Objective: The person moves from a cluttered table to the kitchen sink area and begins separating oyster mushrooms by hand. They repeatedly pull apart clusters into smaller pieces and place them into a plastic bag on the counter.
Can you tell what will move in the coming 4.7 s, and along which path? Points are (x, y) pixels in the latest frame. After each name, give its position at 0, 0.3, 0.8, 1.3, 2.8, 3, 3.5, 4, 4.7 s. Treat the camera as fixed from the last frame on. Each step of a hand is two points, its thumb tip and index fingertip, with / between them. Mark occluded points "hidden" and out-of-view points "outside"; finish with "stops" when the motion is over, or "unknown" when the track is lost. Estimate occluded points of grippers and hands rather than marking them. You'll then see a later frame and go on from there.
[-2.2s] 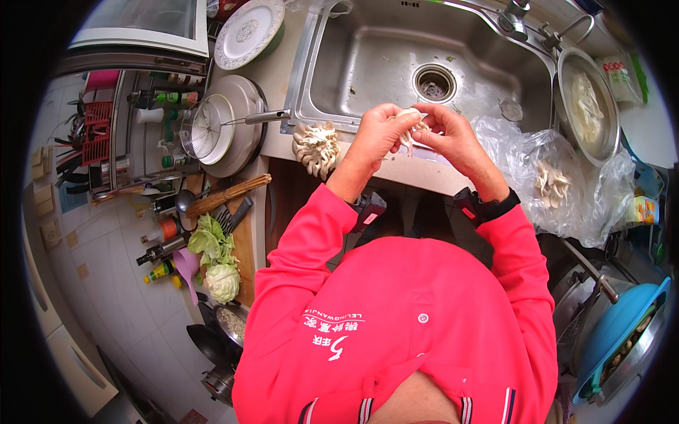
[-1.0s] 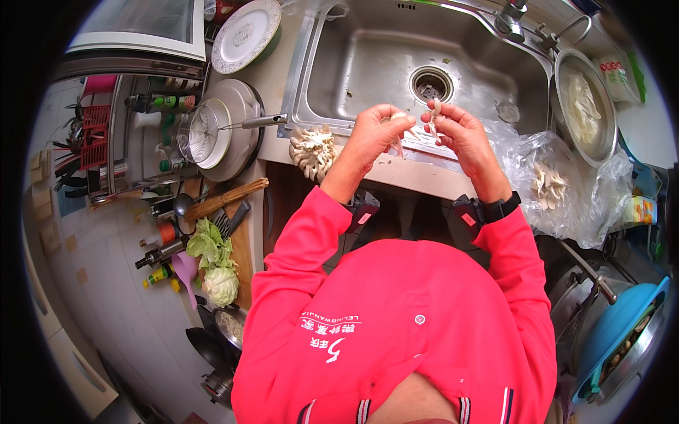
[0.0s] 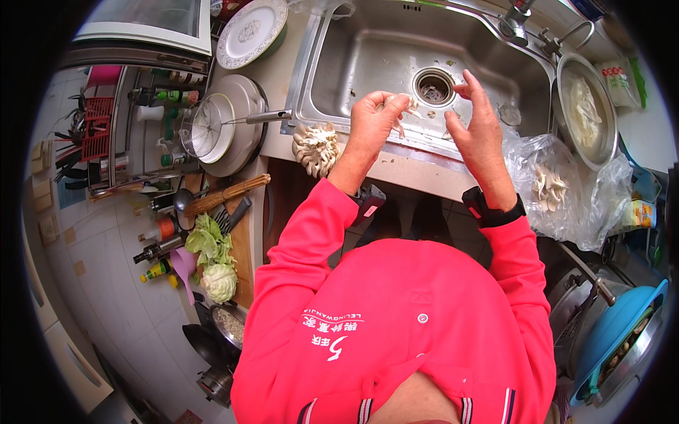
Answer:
small oyster mushroom clump: (403, 112) (404, 115) (397, 120) (412, 121) (428, 127) (430, 126) (432, 125) (461, 131) (549, 179)
left hand: (407, 95)/(407, 102) (401, 97)/(401, 106) (395, 98)/(399, 109) (405, 99)/(420, 110) (418, 121)/(420, 111) (416, 118)/(412, 110) (403, 108)/(404, 105) (452, 116)/(451, 109) (336, 117)/(341, 108)
right hand: (452, 106)/(464, 73) (447, 114)/(449, 88) (432, 112)/(419, 103) (426, 114)/(421, 111) (423, 130)/(428, 112) (424, 128)/(424, 109) (451, 115)/(443, 104) (449, 127)/(443, 119) (551, 194)/(562, 169)

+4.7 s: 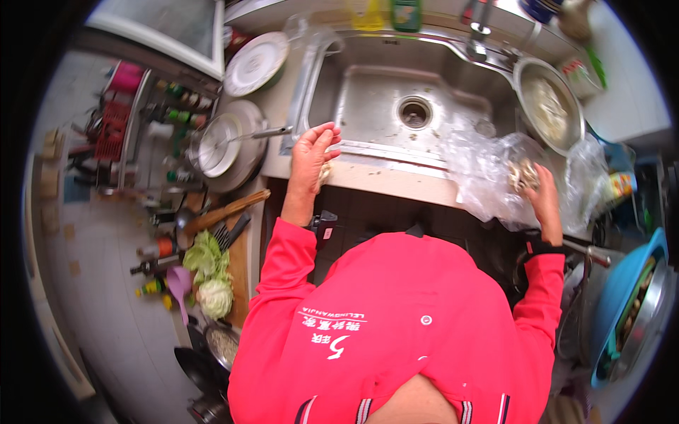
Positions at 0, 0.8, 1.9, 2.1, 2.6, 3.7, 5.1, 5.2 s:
large oyster mushroom cluster: (323, 173) (323, 173) (316, 166) (313, 165) (314, 160) (330, 159) (302, 159) (302, 159)
left hand: (328, 131)/(332, 125) (304, 176)/(303, 174) (316, 158)/(323, 156) (316, 157)/(320, 153) (319, 153)/(321, 148) (330, 145)/(334, 145) (390, 137)/(391, 123) (392, 130)/(391, 118)
right hand: (530, 190)/(536, 165) (432, 169)/(424, 152) (340, 151)/(343, 132) (338, 160)/(343, 142) (340, 162)/(341, 147) (346, 128)/(352, 118) (403, 98)/(366, 131) (406, 91)/(365, 126)

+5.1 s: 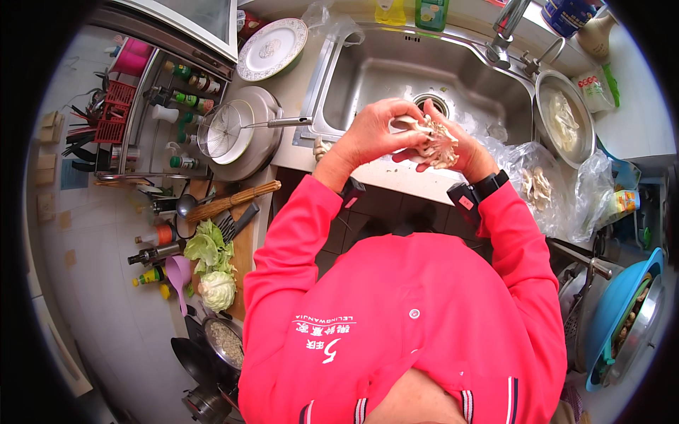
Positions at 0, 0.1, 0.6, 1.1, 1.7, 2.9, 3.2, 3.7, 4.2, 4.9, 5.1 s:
medium oyster mushroom cluster: (434, 142) (440, 138) (405, 117) (400, 126) (400, 140) (408, 145) (408, 145) (402, 173) (397, 165) (412, 162) (412, 162)
small oyster mushroom piece: hidden hidden hidden hidden hidden hidden (459, 122) (469, 124) (479, 130) (453, 137) (449, 136)
left hand: (419, 138)/(420, 123) (422, 131)/(421, 119) (380, 107)/(396, 106) (375, 120)/(396, 121) (380, 125)/(404, 135) (395, 139)/(411, 139) (394, 136)/(407, 134) (399, 170)/(393, 165) (396, 173)/(382, 152) (447, 143)/(445, 134) (451, 139)/(451, 135)
right hand: (432, 99)/(392, 129) (436, 93)/(392, 123) (451, 110)/(430, 117) (428, 128)/(426, 113) (421, 138)/(420, 125) (432, 132)/(432, 131) (470, 119)/(462, 121) (476, 127)/(466, 118) (485, 136)/(472, 127) (461, 137)/(454, 137) (457, 138)/(452, 142)

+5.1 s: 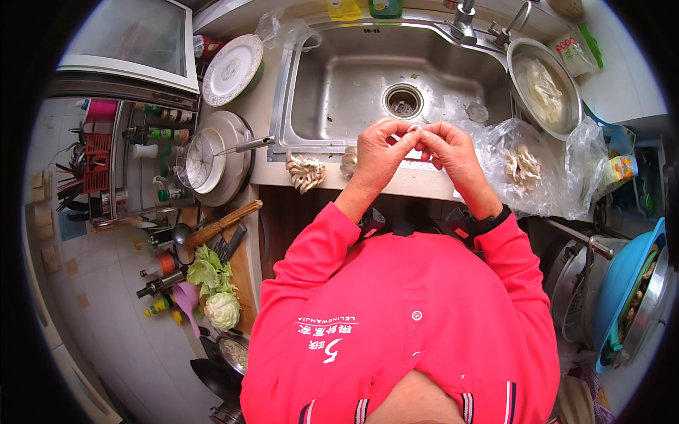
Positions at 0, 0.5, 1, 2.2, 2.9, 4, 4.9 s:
small oyster mushroom piece: (415, 130) (446, 134) hidden hidden hidden hidden hidden
left hand: (417, 133)/(416, 129) (380, 121)/(378, 117) (357, 143)/(348, 130) (397, 174)/(387, 128) (518, 160)/(520, 153) (495, 124)/(488, 121) (366, 184)/(336, 149)
right hand: (423, 131)/(419, 135) (448, 137)/(436, 133) (537, 164)/(535, 150) (532, 164)/(533, 159) (526, 164)/(525, 159) (534, 168)/(536, 162) (394, 180)/(391, 163)

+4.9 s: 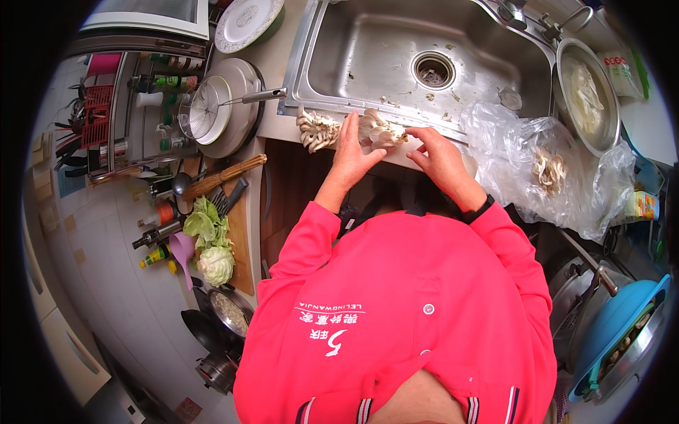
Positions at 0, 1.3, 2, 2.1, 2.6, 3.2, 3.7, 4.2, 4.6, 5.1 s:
thin oyster mushroom piece: hidden hidden (423, 122) (424, 122) (422, 121) (404, 100) (412, 108) (420, 109) (418, 107) (520, 120)
left hand: (382, 151)/(355, 109) (407, 135)/(406, 112) (418, 124)/(420, 122) (417, 124)/(419, 122) (413, 122)/(417, 124) (393, 102)/(405, 109) (397, 96)/(412, 108) (391, 95)/(398, 104) (412, 101)/(412, 111) (386, 75)/(394, 87)
right hand: (413, 153)/(412, 135) (426, 125)/(422, 108) (431, 119)/(427, 112) (431, 120)/(428, 115) (434, 116)/(426, 108) (451, 96)/(449, 65) (423, 105)/(418, 94) (428, 107)/(423, 97) (429, 108)/(423, 97) (532, 127)/(531, 114)

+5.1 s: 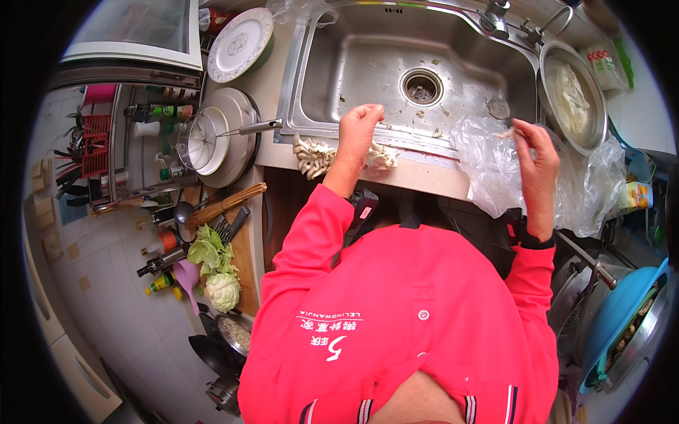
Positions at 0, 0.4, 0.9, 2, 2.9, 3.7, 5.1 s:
medium oyster mushroom cluster: (381, 158) (381, 158) (381, 158) (376, 150) (366, 152) (374, 166) hidden
oyster mushroom sprig with broad caps: hidden hidden hidden hidden (410, 131) (426, 135) (406, 142)
left hand: (376, 100)/(385, 110) (363, 93)/(389, 102) (349, 87)/(374, 88) (371, 145)/(376, 139) (373, 151)/(367, 136) (380, 140)/(381, 125) (396, 127)/(402, 117)
right hand: (519, 138)/(518, 125) (524, 151)/(525, 144) (407, 112)/(397, 91) (403, 154)/(401, 144) (409, 141)/(403, 137) (440, 142)/(416, 151) (423, 134)/(419, 132)

